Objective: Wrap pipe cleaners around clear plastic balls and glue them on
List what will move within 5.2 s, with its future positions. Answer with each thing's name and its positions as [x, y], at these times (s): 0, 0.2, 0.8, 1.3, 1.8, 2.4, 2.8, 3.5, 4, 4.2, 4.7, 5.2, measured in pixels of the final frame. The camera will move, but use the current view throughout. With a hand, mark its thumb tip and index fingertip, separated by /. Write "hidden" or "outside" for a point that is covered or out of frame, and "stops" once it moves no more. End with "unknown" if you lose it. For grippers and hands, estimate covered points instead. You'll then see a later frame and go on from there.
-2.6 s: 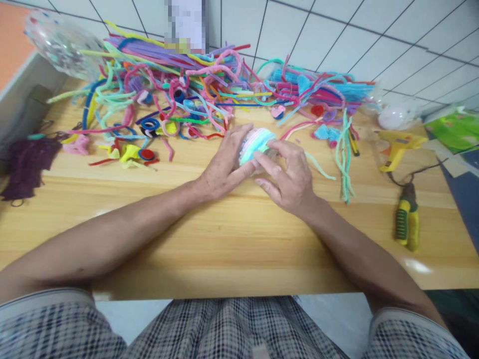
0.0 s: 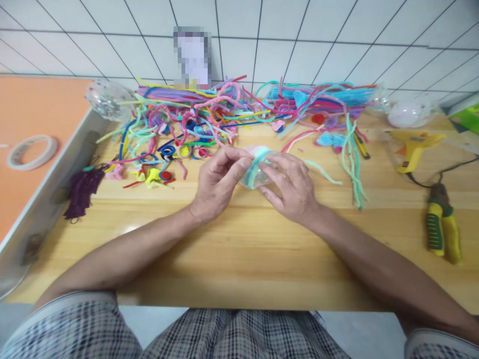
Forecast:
clear plastic ball wrapped with pipe cleaners: [257, 167] [258, 168] [256, 167] [261, 167] [262, 173] [258, 174] [259, 175] [256, 176] [256, 174] [256, 174] [257, 172] [257, 169]
left hand: [251, 158]/[251, 163] [256, 159]/[249, 165] [246, 162]/[240, 141] [258, 183]/[259, 149] [260, 191]/[265, 155] [262, 184]/[256, 156] [259, 185]/[264, 155] [261, 182]/[258, 158] [261, 185]/[258, 156] [266, 192]/[259, 156] [263, 183]/[258, 152] [263, 184]/[256, 152]
right hand: [260, 187]/[255, 167] [260, 187]/[256, 164] [260, 186]/[262, 158] [274, 176]/[270, 151] [274, 169]/[273, 161] [271, 171]/[272, 167] [270, 169]/[274, 167] [269, 173]/[272, 176] [269, 173]/[275, 176] [269, 171]/[275, 174] [264, 172]/[273, 171] [265, 177]/[273, 174]

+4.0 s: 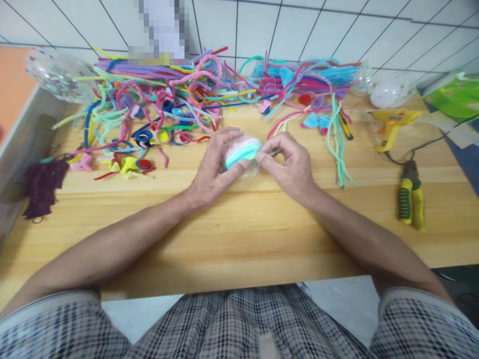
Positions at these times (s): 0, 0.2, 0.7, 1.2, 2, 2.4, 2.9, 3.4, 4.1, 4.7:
clear plastic ball wrapped with pipe cleaners: [242, 157] [242, 157] [243, 154] [242, 151] [240, 152] [242, 158] [244, 156] [249, 157] [254, 162] [255, 165]
yellow hot glue gun: [394, 125] [394, 125] [394, 125] [394, 125] [394, 125] [394, 125] [395, 117] [385, 124] [301, 181] [301, 185]
left hand: [248, 168]/[243, 137] [253, 175]/[244, 137] [249, 165]/[243, 134] [249, 167]/[241, 133] [243, 163]/[234, 131] [243, 162]/[238, 135] [244, 157]/[236, 134] [237, 137]/[250, 145] [254, 167]/[250, 141] [255, 168]/[253, 143]
right hand: [256, 155]/[262, 158] [256, 153]/[262, 157] [250, 154]/[260, 153] [252, 159]/[259, 156] [276, 160]/[274, 146] [400, 152]/[397, 168] [374, 130]/[388, 129] [352, 137]/[354, 126] [299, 183]/[290, 165] [303, 190]/[295, 161]

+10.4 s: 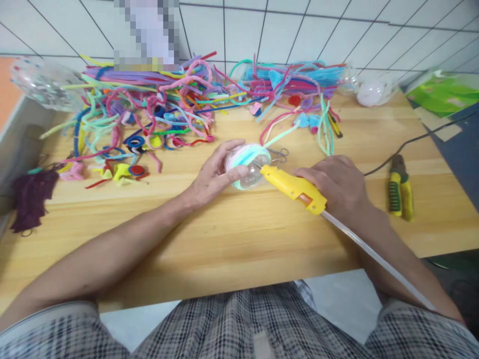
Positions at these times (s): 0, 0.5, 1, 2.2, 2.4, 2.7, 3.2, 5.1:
yellow hot glue gun: [296, 187] [294, 186] [294, 186] [291, 188] [294, 186] [291, 188] [295, 187] [373, 127]
right hand: [296, 188]/[292, 174] [295, 186]/[290, 174] [295, 187]/[288, 173] [293, 189]/[284, 176] [296, 188]/[286, 173] [293, 191]/[285, 175] [293, 189]/[284, 172] [360, 152]/[375, 145]

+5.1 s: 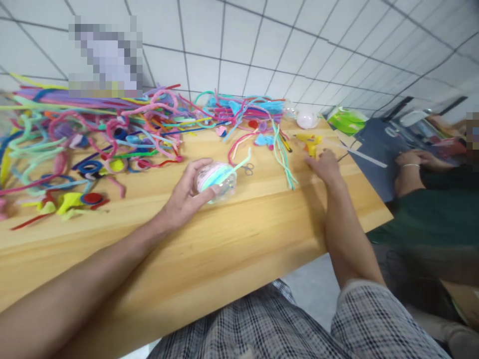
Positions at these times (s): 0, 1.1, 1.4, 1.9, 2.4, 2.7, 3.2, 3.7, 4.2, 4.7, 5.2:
left hand: [221, 187]/[212, 163] [218, 185]/[215, 162] [219, 186]/[216, 162] [215, 180]/[215, 161] [217, 183]/[212, 163] [217, 182]/[212, 163] [216, 177]/[211, 162] [214, 185]/[212, 161] [215, 188]/[213, 160] [215, 186]/[215, 160] [216, 198]/[218, 159]
right hand: [306, 163]/[315, 157] [236, 189]/[219, 176] [233, 191]/[218, 177] [228, 194]/[216, 176] [228, 194]/[218, 175] [227, 194]/[217, 176] [225, 196]/[215, 172] stops

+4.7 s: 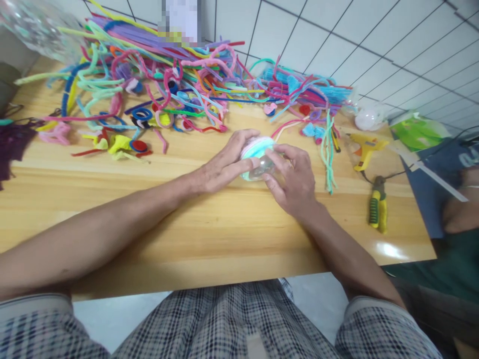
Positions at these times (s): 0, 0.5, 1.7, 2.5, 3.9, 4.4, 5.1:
left hand: [259, 165]/[262, 137] [258, 178]/[265, 138] [260, 165]/[266, 137] [259, 171]/[267, 134] [257, 181]/[267, 132] [261, 172]/[269, 135] [259, 161]/[262, 138]
right hand: [264, 176]/[264, 150] [264, 176]/[263, 150] [265, 174]/[261, 156] [267, 172]/[261, 154] [266, 171]/[259, 148] [266, 171]/[259, 149] [259, 179]/[274, 148]

